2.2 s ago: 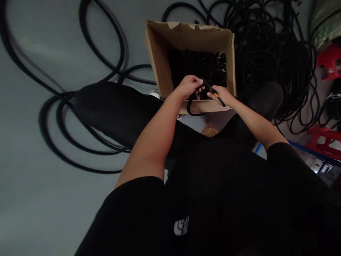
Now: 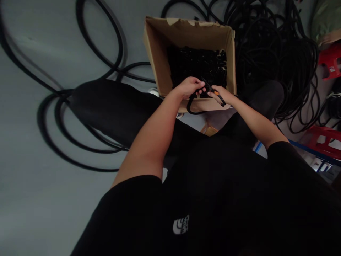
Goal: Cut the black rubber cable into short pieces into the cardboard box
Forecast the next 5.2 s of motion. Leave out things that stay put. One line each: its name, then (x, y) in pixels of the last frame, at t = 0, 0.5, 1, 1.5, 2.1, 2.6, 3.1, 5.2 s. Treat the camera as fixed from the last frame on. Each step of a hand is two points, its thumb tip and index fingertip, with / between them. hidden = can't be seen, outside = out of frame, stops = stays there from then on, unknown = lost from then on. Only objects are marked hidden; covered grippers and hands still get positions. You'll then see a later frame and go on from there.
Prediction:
black and orange scissors: (215, 92) (215, 92) (215, 93) (215, 94) (215, 91) (221, 106) (228, 103) hidden
long black rubber cable: (191, 99) (193, 96) (194, 96) (191, 100) (192, 97) (197, 87) (168, 82) hidden
left hand: (207, 87)/(202, 87) (203, 85)/(199, 79) (209, 86)/(197, 79) (208, 91)/(202, 87) (207, 83)/(199, 80) (181, 57)/(188, 68) (108, 63)/(105, 65) unknown

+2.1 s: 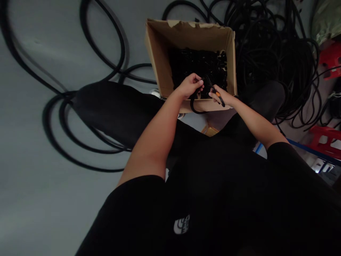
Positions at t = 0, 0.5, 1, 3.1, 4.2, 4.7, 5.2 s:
black and orange scissors: (215, 92) (221, 107) (228, 103) hidden (242, 103) (238, 91) (228, 86)
long black rubber cable: (193, 98) (197, 87) (169, 83) hidden hidden hidden (127, 37)
left hand: (207, 83)/(200, 81) (181, 59)/(188, 69) (109, 65)/(106, 67) unknown
right hand: (204, 94)/(211, 92) (212, 113)/(210, 105) (225, 108)/(224, 103) unknown

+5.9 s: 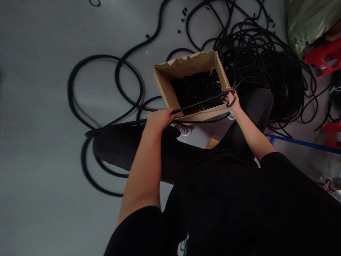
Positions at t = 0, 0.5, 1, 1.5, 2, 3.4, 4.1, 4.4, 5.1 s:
black and orange scissors: (231, 95) (215, 106) (215, 106) (211, 101) (210, 104) (206, 106) (209, 107) stops
long black rubber cable: (178, 110) (156, 120) (163, 123) (160, 119) (158, 116) (171, 115) (167, 113) (171, 113) (171, 113)
left hand: (176, 114)/(172, 115) (154, 123)/(147, 125) (161, 125)/(157, 128) (157, 122)/(155, 123) (157, 118)/(153, 117) (193, 107)/(193, 106) (190, 108)/(189, 104) (195, 111)/(194, 109) (193, 110)/(194, 108)
right hand: (222, 90)/(224, 89) (208, 111)/(209, 107) (210, 110)/(212, 108) (202, 105)/(207, 104) (206, 109)/(208, 107) (204, 109)/(206, 108) stops

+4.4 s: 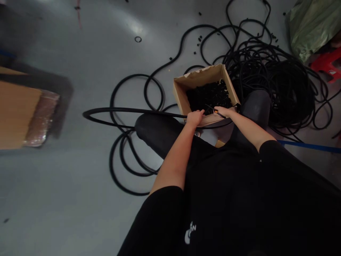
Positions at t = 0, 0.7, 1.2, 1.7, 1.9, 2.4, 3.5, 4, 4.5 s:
left hand: (204, 115)/(203, 113) (202, 113)/(203, 112) (198, 111)/(197, 109) (199, 112)/(200, 109) (203, 113)/(204, 111) (199, 111)/(199, 109) (201, 114)/(201, 112) unknown
right hand: (215, 116)/(215, 114) (214, 114)/(214, 113) (212, 114)/(213, 112) (208, 118)/(212, 115) (207, 118)/(212, 115) (209, 115)/(211, 115) stops

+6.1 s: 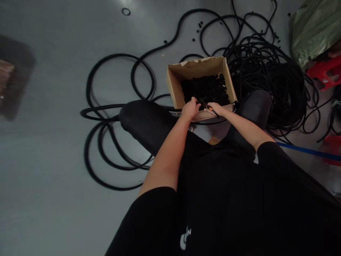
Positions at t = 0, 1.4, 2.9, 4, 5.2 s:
left hand: (199, 105)/(197, 102) (198, 106)/(199, 106) (198, 104)/(199, 108) (201, 107)/(202, 106) (201, 107)/(203, 107)

